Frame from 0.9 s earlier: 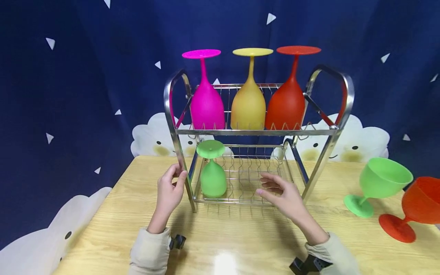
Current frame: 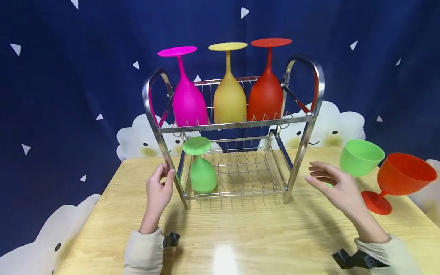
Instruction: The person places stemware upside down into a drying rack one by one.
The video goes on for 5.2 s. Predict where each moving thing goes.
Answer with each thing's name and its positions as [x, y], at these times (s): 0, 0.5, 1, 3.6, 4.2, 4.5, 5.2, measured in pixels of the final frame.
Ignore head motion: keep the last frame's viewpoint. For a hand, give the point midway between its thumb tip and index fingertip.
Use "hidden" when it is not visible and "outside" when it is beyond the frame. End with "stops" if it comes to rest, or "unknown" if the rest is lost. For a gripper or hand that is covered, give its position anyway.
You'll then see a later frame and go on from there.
red plastic goblet: [399, 179] [399, 179] [399, 178] [330, 186] [286, 196] [277, 197] [255, 198]
left hand: [176, 168] [175, 168] [176, 169] [176, 166] [172, 170] [193, 176] [243, 181]
right hand: [310, 171] [403, 162] [412, 173] [338, 183] [291, 189] [280, 191] [254, 195]

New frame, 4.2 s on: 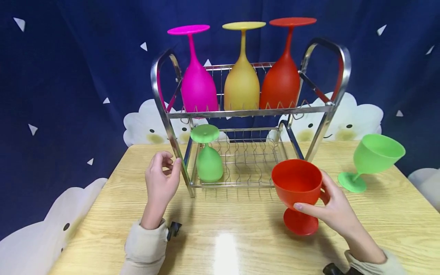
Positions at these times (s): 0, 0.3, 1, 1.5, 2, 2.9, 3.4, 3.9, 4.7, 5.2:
red plastic goblet: [298, 191] [288, 191] [265, 190] [262, 190] [254, 183] [262, 176] [268, 175] [263, 168] [250, 158] [245, 159]
left hand: [179, 158] [200, 166] [252, 173] [256, 181] [236, 171] [236, 172] [217, 168] [169, 153] [185, 149] [185, 150]
right hand: [301, 184] [289, 185] [262, 188] [260, 190] [298, 174] [284, 165] [291, 160] [280, 156] [254, 146] [245, 146]

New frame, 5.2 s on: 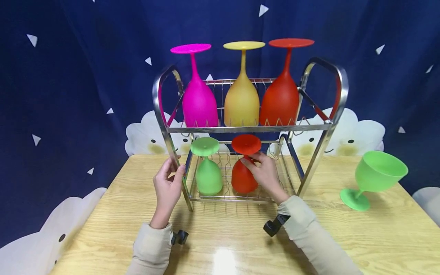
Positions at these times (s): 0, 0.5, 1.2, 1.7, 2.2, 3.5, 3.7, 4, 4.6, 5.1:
green plastic goblet: [377, 176] [377, 176] [377, 176] [377, 176] [377, 176] [378, 176] [378, 177] [379, 183] [370, 197] [346, 202]
right hand: [245, 159] [245, 158] [274, 172] [317, 180] [365, 173] [385, 171] [385, 174] [385, 178] [372, 193] [348, 202]

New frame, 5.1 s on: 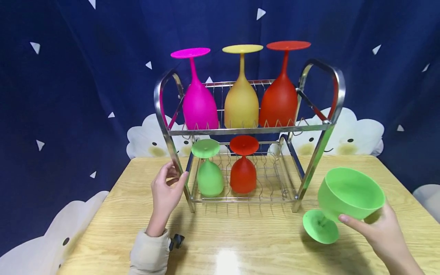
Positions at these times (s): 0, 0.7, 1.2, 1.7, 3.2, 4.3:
green plastic goblet: [345, 200] [286, 210] [264, 213] [261, 212] [259, 192] hidden
left hand: [184, 169] [220, 188] [252, 198] [258, 205] [236, 192] unknown
right hand: [347, 200] [289, 205] [261, 209] [256, 210] [286, 181] unknown

